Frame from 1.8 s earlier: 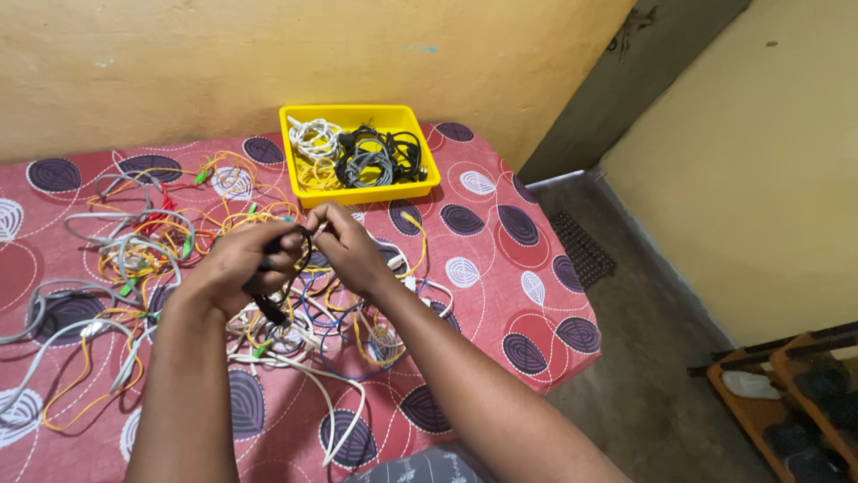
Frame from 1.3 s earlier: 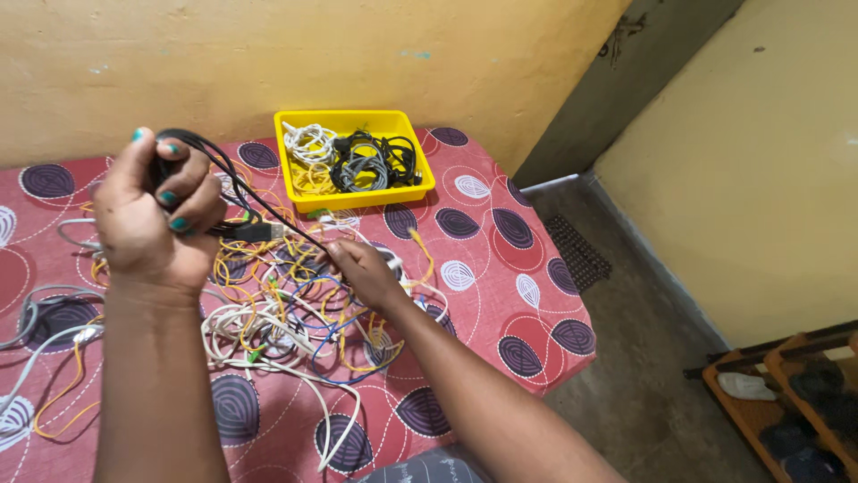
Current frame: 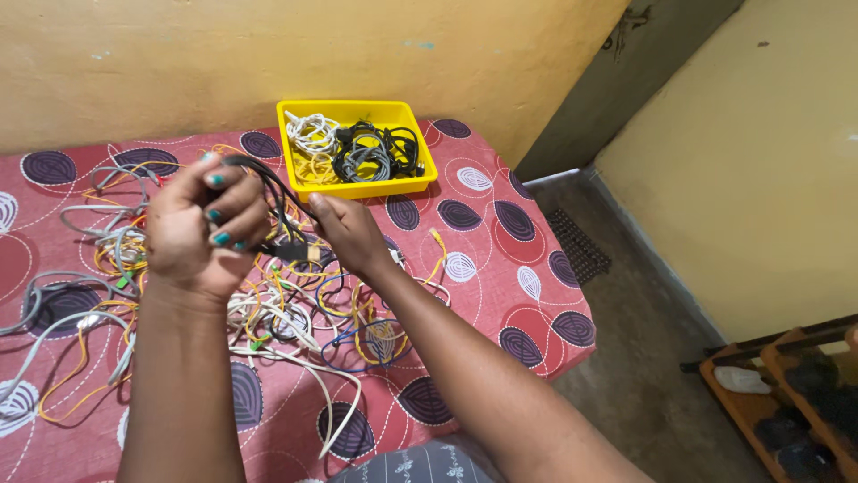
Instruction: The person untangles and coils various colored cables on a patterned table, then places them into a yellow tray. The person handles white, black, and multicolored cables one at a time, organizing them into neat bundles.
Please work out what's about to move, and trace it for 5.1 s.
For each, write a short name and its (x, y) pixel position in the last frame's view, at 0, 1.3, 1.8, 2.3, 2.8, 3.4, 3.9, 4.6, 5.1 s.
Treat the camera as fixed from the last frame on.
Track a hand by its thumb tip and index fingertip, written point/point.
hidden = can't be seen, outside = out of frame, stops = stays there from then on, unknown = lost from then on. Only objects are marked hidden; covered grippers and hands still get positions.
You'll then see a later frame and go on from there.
black cable: (261, 208) (290, 260) (233, 199) (235, 227) (299, 266) (262, 211) (269, 203) (312, 253) (273, 251)
left hand: (208, 156)/(208, 187) (281, 207)/(284, 226) (167, 150)/(180, 192) (201, 165)/(223, 168) (300, 227)/(319, 243) (211, 166)/(221, 188) (202, 162)/(216, 189) (345, 262)/(338, 249) (295, 246)/(297, 266)
right hand: (319, 200)/(322, 229) (292, 209)/(281, 206) (331, 218)/(325, 249) (324, 259)/(325, 259) (319, 221)/(315, 219) (306, 239)/(311, 241) (347, 284)/(339, 240) (336, 290)/(340, 229) (356, 242)/(361, 218)

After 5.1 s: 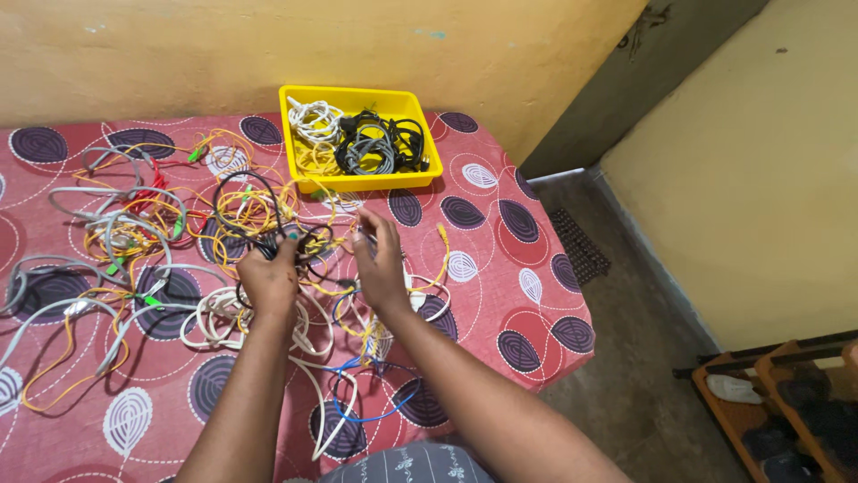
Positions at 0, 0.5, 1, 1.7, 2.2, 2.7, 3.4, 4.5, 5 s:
black cable: (268, 239) (269, 245) (275, 245) (273, 246) (265, 243) (275, 243) (278, 237) (275, 225) (305, 229)
left hand: (291, 235)/(293, 256) (276, 233)/(280, 240) (280, 242)/(290, 242) (300, 252)/(298, 244) (288, 247)/(279, 234) (295, 240)/(293, 243) (298, 245)/(298, 250) (299, 234)/(295, 240) (312, 239)/(312, 245)
right hand: (355, 235)/(361, 209) (316, 267)/(320, 251) (328, 241)/(324, 238) (326, 252)/(315, 243) (317, 249)/(322, 242) (322, 238)/(324, 234) (315, 222)/(322, 224) (335, 214)/(345, 202) (334, 239)/(331, 236)

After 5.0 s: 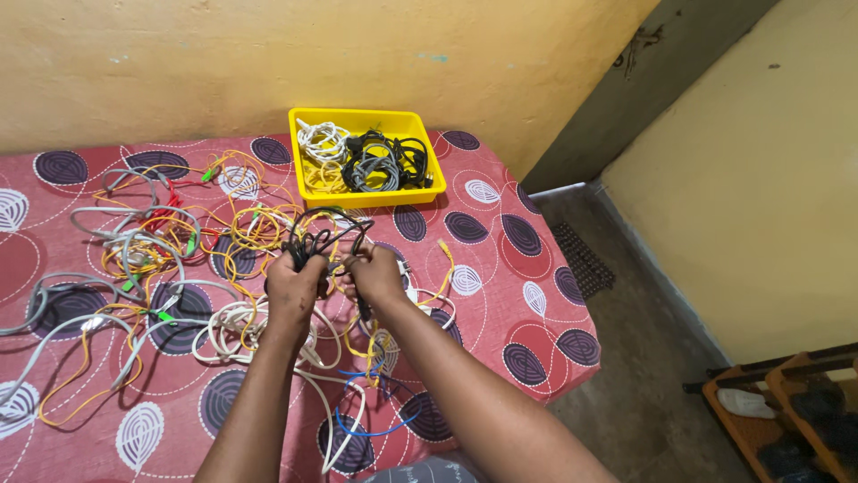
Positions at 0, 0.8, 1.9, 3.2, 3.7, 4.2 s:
black cable: (316, 247) (298, 249) (295, 248) (288, 264) (295, 243) (256, 196)
left hand: (324, 257)/(323, 263) (331, 253)/(320, 251) (321, 249)/(318, 264) (295, 262)/(295, 268) (290, 216)/(299, 213) (235, 170)/(252, 160)
right hand: (344, 257)/(341, 254) (336, 261)/(329, 255) (331, 272)/(326, 251) (349, 220)/(359, 220) (336, 246)/(325, 257) (334, 279)/(335, 273)

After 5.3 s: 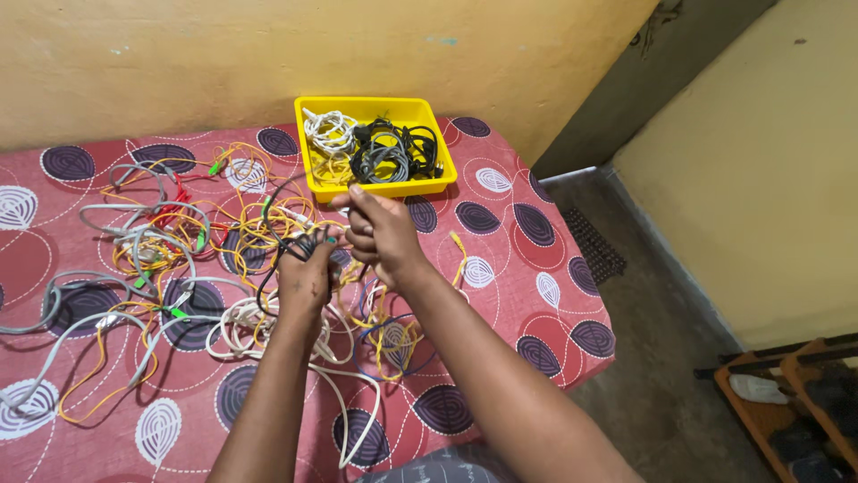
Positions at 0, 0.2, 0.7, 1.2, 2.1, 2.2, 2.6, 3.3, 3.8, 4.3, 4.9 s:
black cable: (308, 246) (313, 244) (276, 256) (270, 258) (315, 254) (314, 254) (305, 265) (305, 224) (198, 160) (344, 259) (348, 237)
left hand: (335, 238)/(340, 246) (336, 245)/(348, 249) (291, 238)/(299, 249) (267, 235)/(285, 244) (295, 227)/(310, 261) (293, 229)/(309, 260) (292, 243)/(326, 247) (265, 186)/(294, 206) (121, 126)/(173, 137) (343, 223)/(363, 237) (330, 207)/(361, 223)
right hand: (361, 192)/(341, 208) (389, 164)/(367, 175) (351, 228)/(362, 238) (389, 174)/(387, 179) (339, 230)/(318, 215) (339, 232)/(319, 223) (331, 227)/(319, 219) (336, 207)/(328, 230) (372, 237)/(374, 266) (369, 237)/(353, 237) (364, 188)/(355, 188)

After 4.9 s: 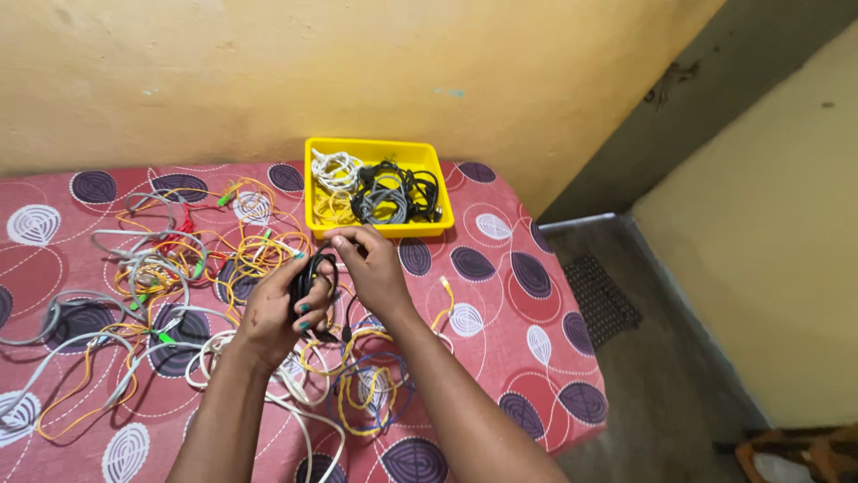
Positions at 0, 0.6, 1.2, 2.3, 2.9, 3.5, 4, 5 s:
black cable: (314, 286) (242, 237) (239, 299) (263, 323) (270, 301) (278, 318) (327, 278) (313, 245)
left hand: (299, 255)/(327, 274) (188, 204)/(224, 200) (203, 244)/(230, 234) (239, 285)/(255, 331) (264, 275)/(267, 291) (289, 296)/(301, 279) (327, 262)/(325, 270) (306, 216)/(311, 233)
right hand: (335, 240)/(328, 237) (333, 280)/(327, 303) (302, 315)/(311, 320) (282, 256)/(269, 248) (282, 285)/(274, 268) (307, 292)/(295, 303) (343, 262)/(341, 222) (337, 232)/(330, 242)

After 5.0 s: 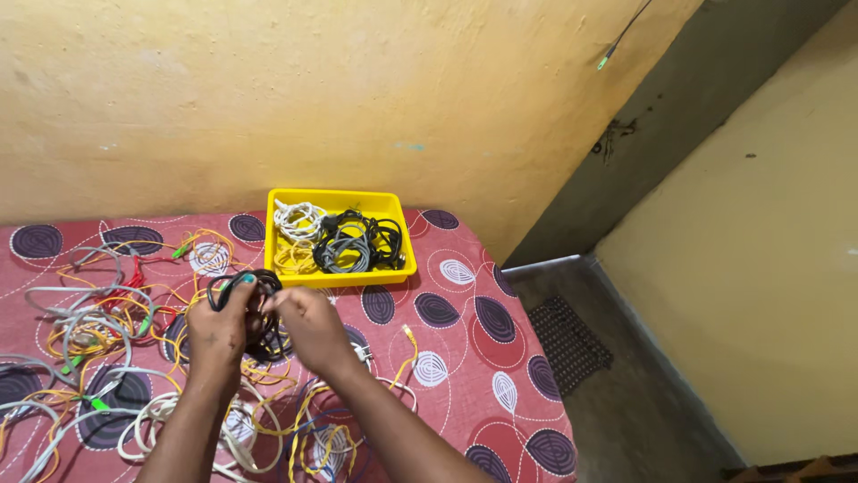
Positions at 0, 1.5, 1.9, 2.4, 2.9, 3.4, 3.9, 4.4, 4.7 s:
black cable: (257, 311) (255, 331) (243, 321) (231, 337) (248, 356) (252, 371) (247, 361) (260, 360) (273, 362)
left hand: (251, 281)/(257, 299) (244, 301)/(244, 315) (241, 302)/(242, 313) (226, 308)/(220, 306) (246, 327)/(247, 320) (262, 338)/(268, 327) (236, 337)/(236, 323) (260, 342)/(252, 328) (264, 350)/(271, 339)
right hand: (283, 297)/(277, 307) (292, 294)/(294, 297) (250, 343)/(255, 327) (253, 320)/(249, 340) (260, 304)/(250, 302) (245, 326)/(247, 321) (316, 306)/(314, 297) (304, 284)/(292, 293) (306, 286)/(292, 298)

